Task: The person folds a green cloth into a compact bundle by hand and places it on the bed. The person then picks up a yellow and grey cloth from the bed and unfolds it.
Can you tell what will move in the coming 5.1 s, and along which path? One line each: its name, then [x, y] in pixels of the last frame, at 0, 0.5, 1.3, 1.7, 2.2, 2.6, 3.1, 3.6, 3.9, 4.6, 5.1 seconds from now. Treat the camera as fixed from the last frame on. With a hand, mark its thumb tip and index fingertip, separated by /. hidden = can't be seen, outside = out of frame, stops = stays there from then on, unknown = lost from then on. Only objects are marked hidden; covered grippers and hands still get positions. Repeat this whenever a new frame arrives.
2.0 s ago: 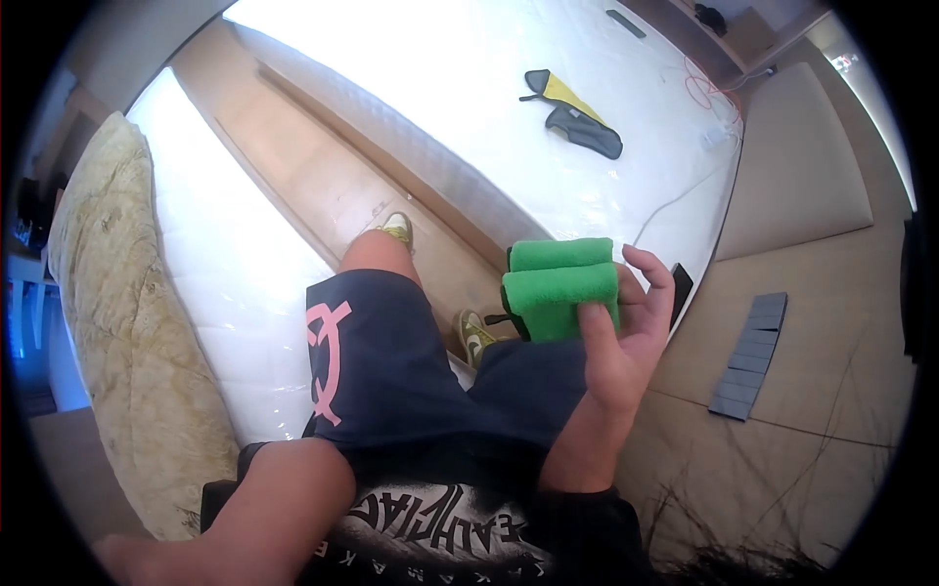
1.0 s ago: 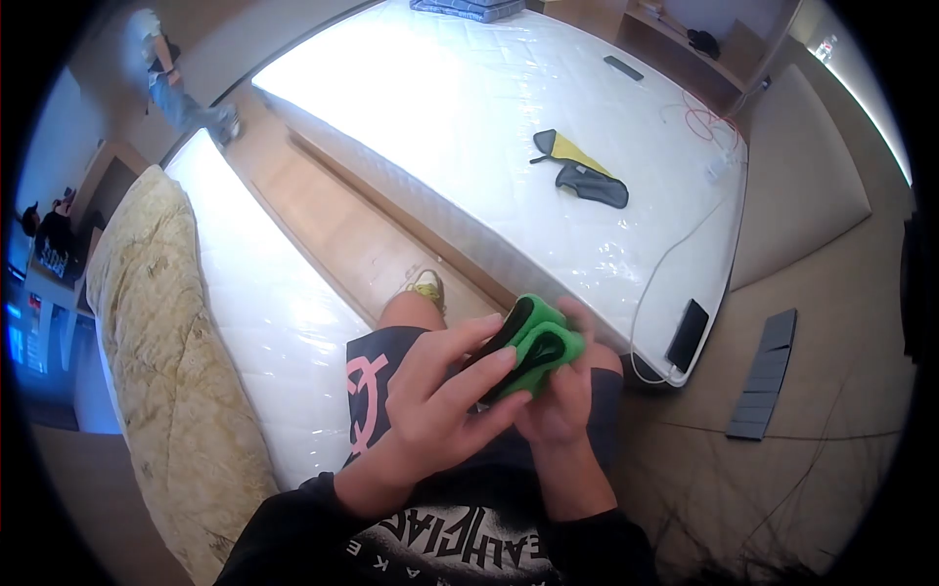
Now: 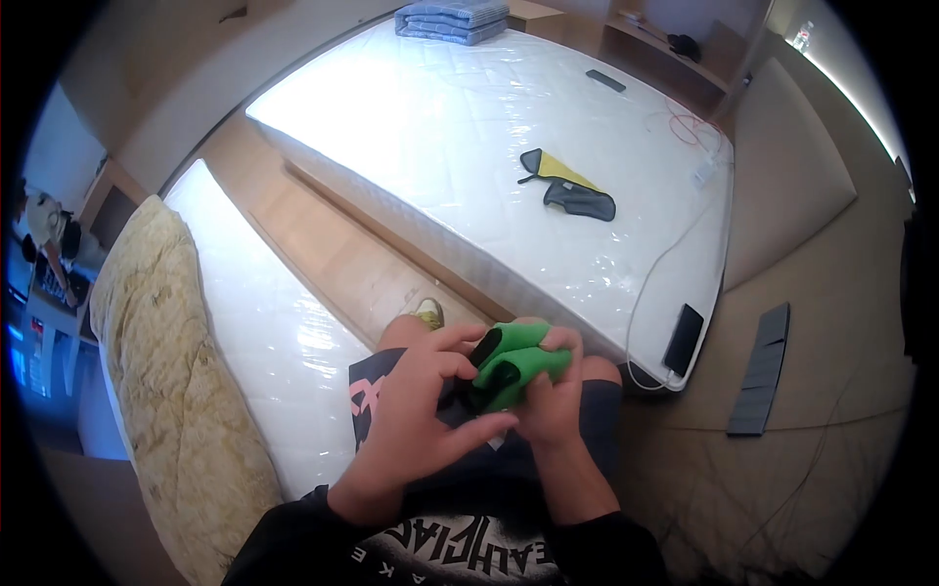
green cloth with black trim: [516, 365] [525, 393] [505, 389] [499, 390] [494, 391] [494, 384] [493, 384] [499, 396] [498, 392] [496, 385] [488, 381]
left hand: [506, 412]/[477, 365] [504, 423]/[498, 402] [483, 418]/[503, 406] [490, 415]/[497, 398] [496, 413]/[477, 391] [497, 419]/[490, 402] [504, 422]/[485, 412] [502, 425]/[492, 411] [501, 424]/[495, 412] [506, 414]/[489, 392] [497, 409]/[481, 391]
right hand: [536, 380]/[541, 340] [521, 416]/[534, 358] [503, 434]/[527, 351] [497, 440]/[526, 347] [493, 443]/[516, 348] [518, 470]/[525, 333] [537, 476]/[511, 328] [520, 462]/[504, 347] [536, 465]/[514, 332] [556, 454]/[510, 332] [554, 451]/[510, 333]

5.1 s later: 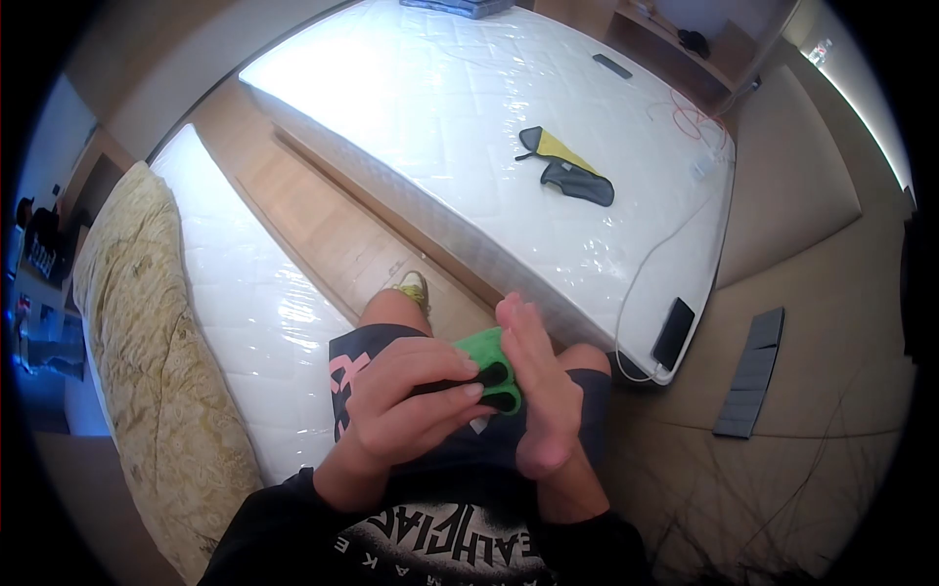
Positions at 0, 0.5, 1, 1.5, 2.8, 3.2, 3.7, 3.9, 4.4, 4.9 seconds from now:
green cloth with black trim: [481, 374] [469, 375] [482, 383] [486, 352] [492, 388] [504, 385] [501, 364] [486, 351] [500, 373] [497, 388]
left hand: [488, 404]/[473, 385] [480, 401]/[464, 387] [486, 409]/[468, 380] [479, 384]/[428, 281] [502, 407]/[493, 361] [505, 402]/[507, 356] [502, 396]/[495, 332] [500, 391]/[488, 325] [487, 405]/[462, 313] [485, 419]/[476, 318]
right hand: [553, 458]/[507, 321] [529, 453]/[483, 330] [455, 428]/[499, 312] [482, 377]/[540, 289] [562, 451]/[520, 311] [574, 413]/[534, 305] [562, 382]/[530, 290] [505, 372]/[528, 288] [487, 401]/[544, 316] [478, 414]/[522, 365]

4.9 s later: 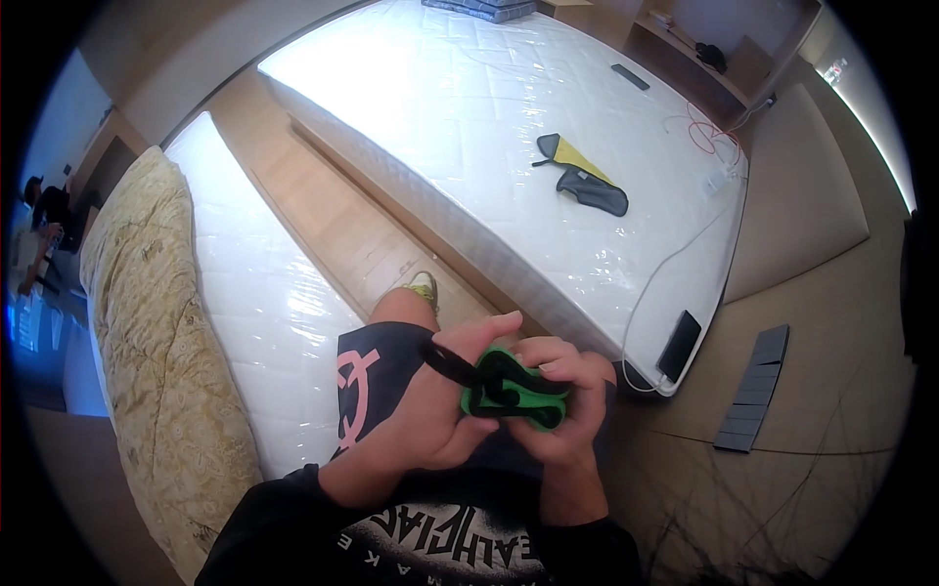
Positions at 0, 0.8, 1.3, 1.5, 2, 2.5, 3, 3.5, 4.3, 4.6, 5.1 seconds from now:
green cloth with black trim: [515, 390] [495, 351] [469, 364] [462, 367] [482, 388] [481, 384] [488, 392] [481, 394] [479, 399] [464, 383] [457, 388]
left hand: [502, 419]/[498, 321] [480, 390]/[498, 310] [469, 387]/[470, 346] [475, 392]/[465, 346] [504, 438]/[474, 346] [496, 428]/[468, 355] [499, 441]/[479, 366] [496, 425]/[479, 367] [501, 429]/[486, 372] [493, 410]/[468, 363] [487, 406]/[462, 366]
right hand: [493, 415]/[541, 369] [515, 334]/[511, 308] [522, 339]/[489, 315] [525, 369]/[511, 296] [534, 444]/[517, 309] [487, 427]/[517, 316] [497, 419]/[500, 339] [500, 415]/[512, 364] [508, 430]/[502, 339] [525, 449]/[515, 316] [510, 493]/[493, 331]

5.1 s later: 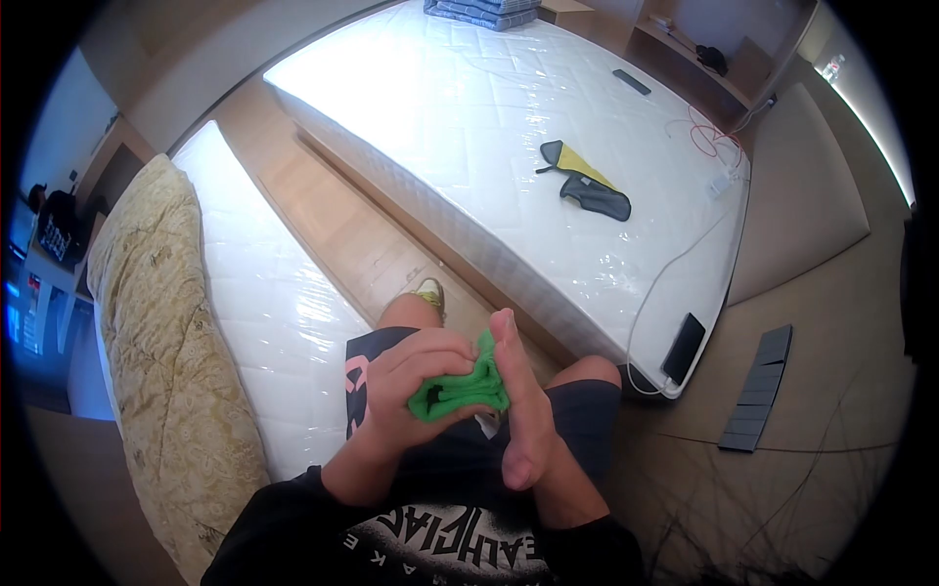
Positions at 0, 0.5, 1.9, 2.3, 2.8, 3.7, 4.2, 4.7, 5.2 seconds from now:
green cloth with black trim: [464, 385] [455, 375] [446, 372] [422, 363] [412, 363] [453, 381] [460, 393] [467, 387] [460, 392]
left hand: [493, 404]/[468, 365] [490, 396]/[447, 351] [484, 386]/[441, 350] [459, 380]/[409, 345] [444, 393]/[390, 342] [438, 412]/[427, 353] [458, 430]/[435, 363] [484, 413]/[436, 362] [437, 364]/[458, 346]
right hand: [514, 486]/[498, 331] [516, 450]/[506, 324] [443, 469]/[483, 344] [442, 444]/[465, 336] [443, 416]/[463, 348] [464, 412]/[485, 406] [474, 416]/[491, 412] [477, 414]/[521, 394] [444, 426]/[522, 330]

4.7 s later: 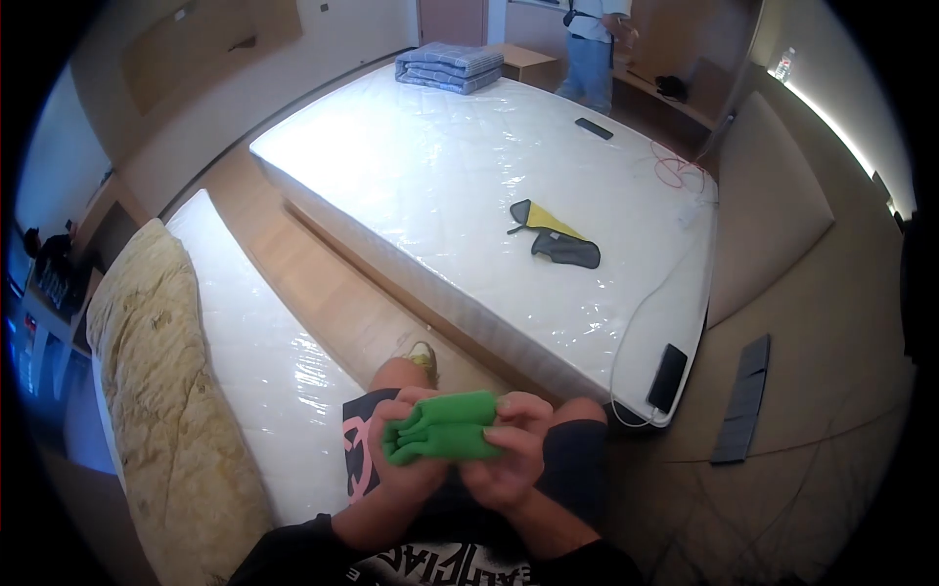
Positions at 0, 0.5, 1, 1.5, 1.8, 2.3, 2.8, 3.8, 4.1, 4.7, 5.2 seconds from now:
green cloth with black trim: [442, 428] [437, 433] [450, 421] [453, 416] [461, 420] [463, 427] [458, 433] [453, 434] [449, 434] [449, 427] [476, 434]
left hand: [459, 449]/[415, 410] [416, 412]/[434, 396] [450, 436]/[422, 405] [452, 444]/[437, 410] [457, 457]/[444, 417] [455, 459]/[446, 432] [457, 465]/[437, 433] [461, 464]/[438, 448] [461, 464]/[435, 450] [421, 448]/[396, 432] [457, 442]/[435, 421]
right hand: [453, 451]/[485, 429] [426, 462]/[482, 378] [452, 448]/[477, 400] [453, 444]/[487, 416] [458, 452]/[494, 424] [455, 456]/[490, 420] [455, 458]/[485, 427] [457, 455]/[476, 433] [455, 455]/[473, 433] [433, 463]/[458, 402] [468, 457]/[506, 386]

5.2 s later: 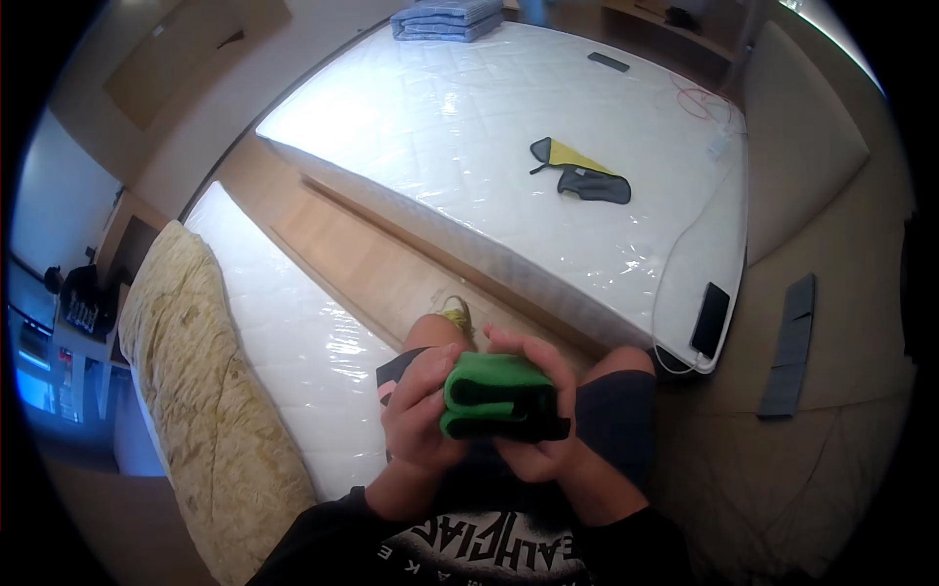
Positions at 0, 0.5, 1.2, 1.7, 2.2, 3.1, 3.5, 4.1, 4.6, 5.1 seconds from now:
green cloth with black trim: [497, 397] [508, 390] [527, 333] [531, 303] [549, 311] [480, 376] [467, 364] [450, 389] stops
left hand: [478, 407]/[447, 385] [473, 406]/[458, 371] [520, 380]/[464, 294] [527, 322]/[529, 290] [534, 341]/[539, 290] [475, 395]/[503, 342] [467, 389]/[467, 333] [440, 391]/[438, 367] [446, 388]/[450, 367] [443, 389]/[447, 374]
right hand: [491, 425]/[528, 338] [497, 417]/[522, 360] [552, 352]/[523, 305] [582, 308]/[524, 288] [600, 296]/[542, 275] [512, 318]/[451, 330] [456, 385]/[459, 369] [459, 401]/[468, 377] [466, 396]/[464, 376] [465, 396]/[463, 382]

